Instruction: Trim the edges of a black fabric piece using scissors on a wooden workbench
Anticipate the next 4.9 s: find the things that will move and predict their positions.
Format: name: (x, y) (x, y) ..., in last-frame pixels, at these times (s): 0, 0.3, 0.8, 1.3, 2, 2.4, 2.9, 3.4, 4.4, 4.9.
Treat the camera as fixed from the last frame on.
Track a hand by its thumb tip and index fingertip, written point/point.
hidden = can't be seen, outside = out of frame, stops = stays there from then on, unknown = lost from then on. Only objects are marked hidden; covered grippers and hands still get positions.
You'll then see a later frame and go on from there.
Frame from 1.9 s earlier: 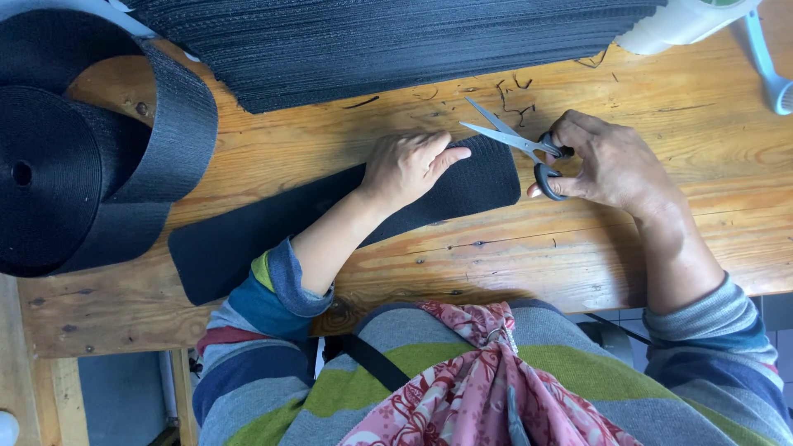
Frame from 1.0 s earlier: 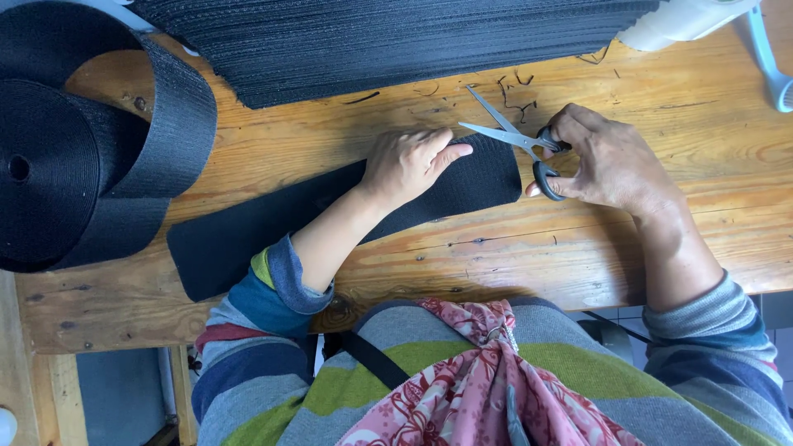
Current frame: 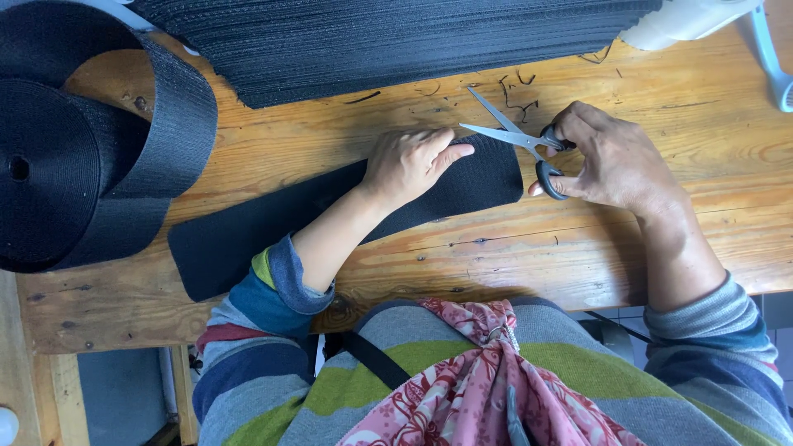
right hand: (537, 190)/(555, 144) (540, 183)/(557, 145) (541, 183)/(559, 147) (543, 184)/(560, 151) (546, 178)/(559, 149) (541, 183)/(561, 153) (549, 176)/(559, 153) (538, 183)/(562, 150) (547, 192)/(566, 154) (544, 191)/(563, 153)

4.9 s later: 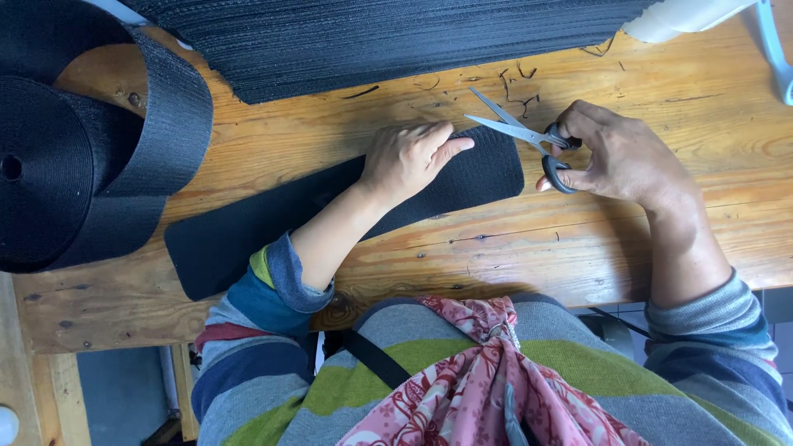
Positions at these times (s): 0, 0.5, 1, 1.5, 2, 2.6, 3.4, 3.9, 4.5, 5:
scissors with black and grey handles: (535, 138) (533, 137) (534, 136) (533, 135) (534, 136) (535, 133) (533, 131) (533, 131) (553, 118) (543, 137)
right hand: (545, 187)/(564, 148) (542, 187)/(560, 148) (542, 186)/(558, 145) (542, 185)/(565, 145) (542, 186)/(564, 151) (542, 181)/(563, 146) (550, 168)/(568, 142) (543, 177)/(565, 144) (553, 168)/(572, 137) (555, 186)/(571, 152)

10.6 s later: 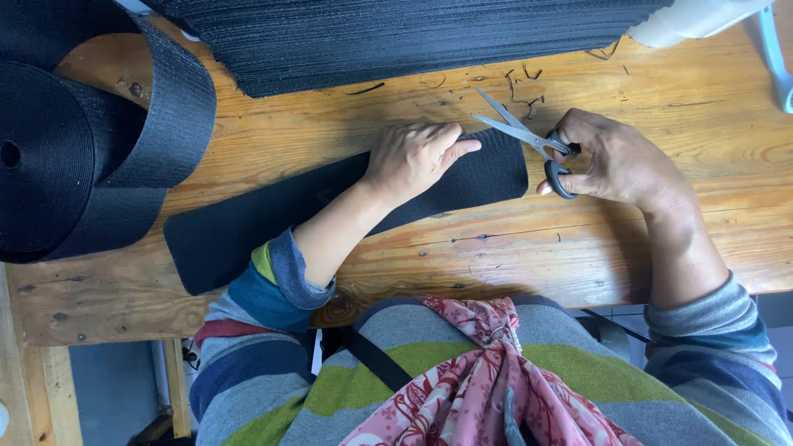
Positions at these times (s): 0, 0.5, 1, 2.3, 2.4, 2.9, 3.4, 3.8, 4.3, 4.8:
scissors with black and grey handles: (539, 142) (538, 143) (540, 144) (538, 142) (539, 141) (538, 142) (539, 142) (538, 143) (546, 141) (575, 125)
right hand: (545, 192)/(567, 163) (548, 192)/(567, 160) (550, 193)/(567, 158) (547, 190)/(566, 159) (554, 182)/(568, 156) (545, 191)/(566, 155) (548, 192)/(571, 157) (556, 185)/(570, 153) (550, 176)/(572, 159) (581, 173)/(598, 146)

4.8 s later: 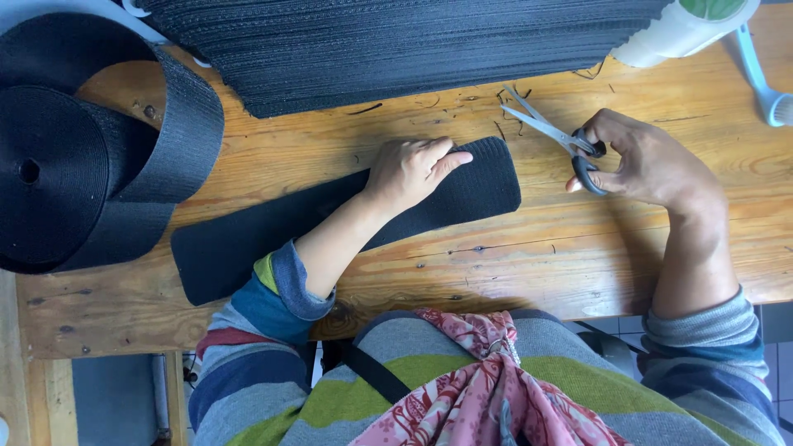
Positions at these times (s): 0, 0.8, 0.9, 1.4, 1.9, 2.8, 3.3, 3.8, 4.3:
scissors with black and grey handles: (566, 140) (567, 140) (565, 143) (557, 157) (550, 160) (547, 158) (546, 157) (544, 158) (560, 154)
right hand: (575, 186)/(590, 160) (580, 181)/(590, 159) (579, 184)/(591, 161) (584, 194)/(583, 176) (573, 199)/(578, 177) (564, 200)/(574, 173) (562, 196)/(573, 173) (560, 197)/(566, 180) (578, 199)/(585, 173)

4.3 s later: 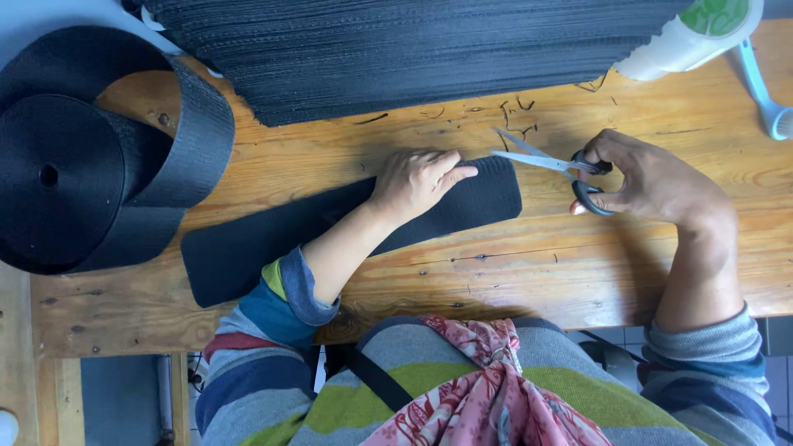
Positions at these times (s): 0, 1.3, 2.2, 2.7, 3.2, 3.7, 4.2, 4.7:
scissors with black and grey handles: (563, 165) (551, 170) (551, 172) (551, 172) (546, 172) (546, 169) (546, 168) (582, 142)
right hand: (581, 210)/(588, 184) (576, 204)/(579, 187) (575, 207)/(580, 194) (575, 209)/(582, 199) (568, 216)/(577, 200) (563, 214)/(585, 188) (562, 212)/(580, 187) (587, 189)/(603, 168)

